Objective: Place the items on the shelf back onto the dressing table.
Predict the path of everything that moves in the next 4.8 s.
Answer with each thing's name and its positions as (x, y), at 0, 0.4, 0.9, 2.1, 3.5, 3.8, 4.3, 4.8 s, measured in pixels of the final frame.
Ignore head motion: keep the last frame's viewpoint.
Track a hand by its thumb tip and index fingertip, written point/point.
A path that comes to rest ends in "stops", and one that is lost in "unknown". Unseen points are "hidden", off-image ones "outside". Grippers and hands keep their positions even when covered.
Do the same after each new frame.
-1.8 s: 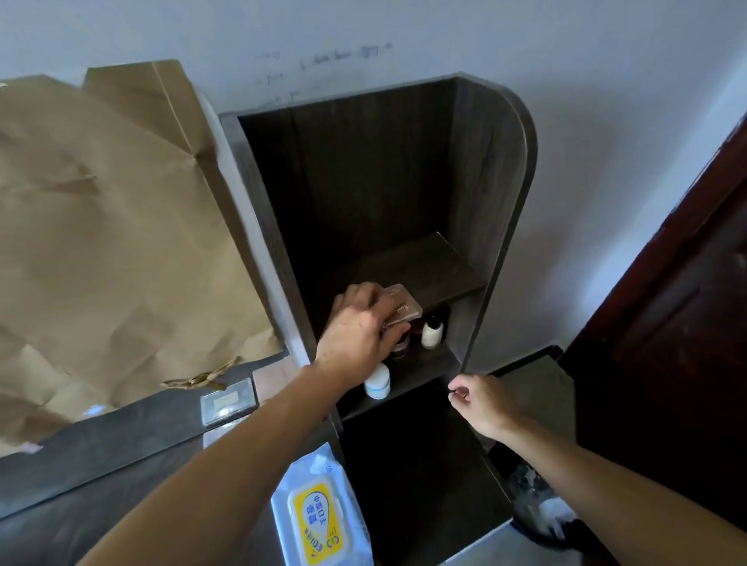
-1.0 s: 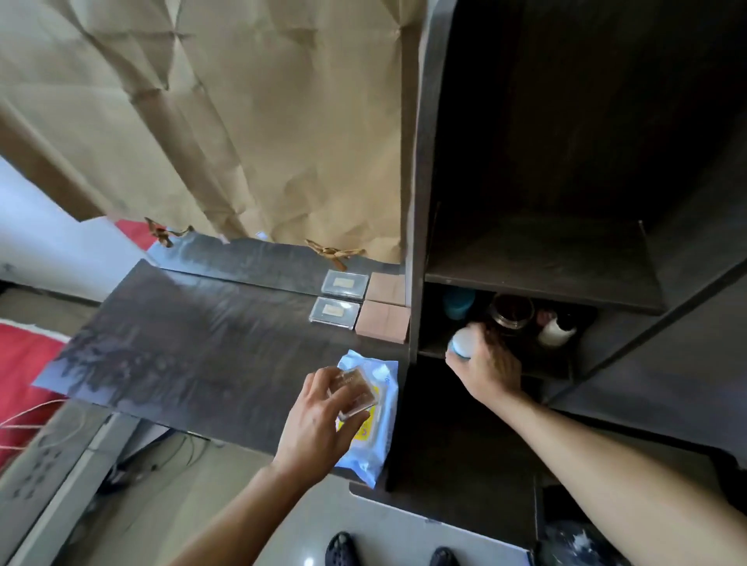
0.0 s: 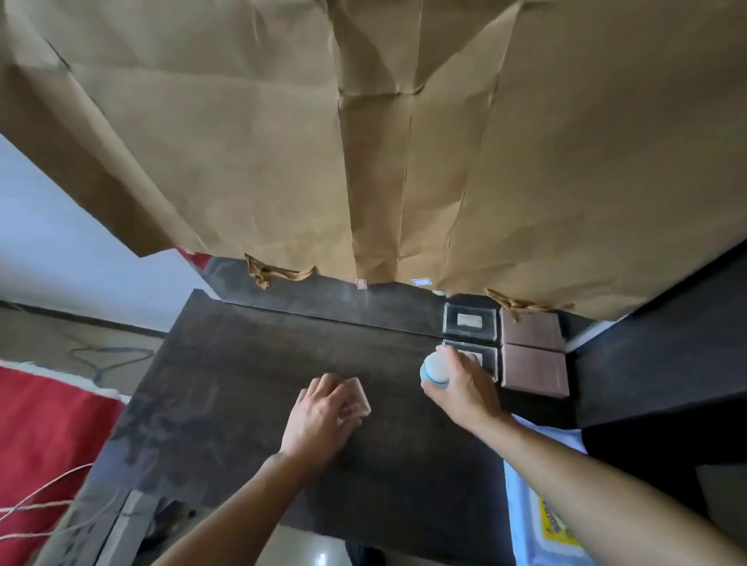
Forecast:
small clear square makeup compact: (353, 399) (377, 355) (380, 346) stops
white and pale blue cream jar: (435, 369) (415, 340) (420, 342) stops
teal jar: hidden hidden hidden (701, 368) (632, 535) outside (252, 516) (277, 379)
foundation bottle with black cap: outside outside outside outside outside (633, 529) (373, 458) (340, 341)
left hand: (359, 428)/(356, 395) (375, 366)/(384, 346) (371, 370)/(377, 348) (740, 436)/(737, 384) outside/(660, 536) outside (261, 554)/(244, 503) (278, 390)/(273, 357)
right hand: (424, 383)/(436, 353) (411, 357)/(424, 338) (426, 368)/(430, 341) outside outside (622, 546)/(637, 539) (364, 470)/(379, 462) (332, 343)/(341, 339)

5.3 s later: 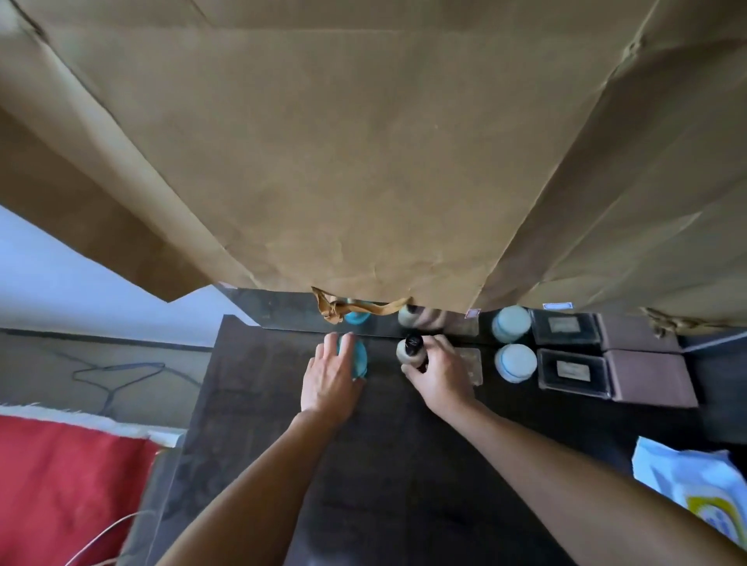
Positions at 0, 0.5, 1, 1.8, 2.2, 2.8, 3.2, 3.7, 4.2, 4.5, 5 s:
round clear powder jar: outside outside outside outside outside outside outside outside outside outside (217, 514)
small pink cosmetic bottle: outside outside outside outside outside outside outside outside outside outside (322, 448)
left hand: (366, 377)/(353, 336) (407, 433)/(407, 424) outside outside outside outside outside outside outside outside (234, 536)/(209, 498)
right hand: (405, 368)/(414, 346) (526, 463)/(539, 438) outside outside outside outside outside outside outside outside (312, 449)/(313, 421)

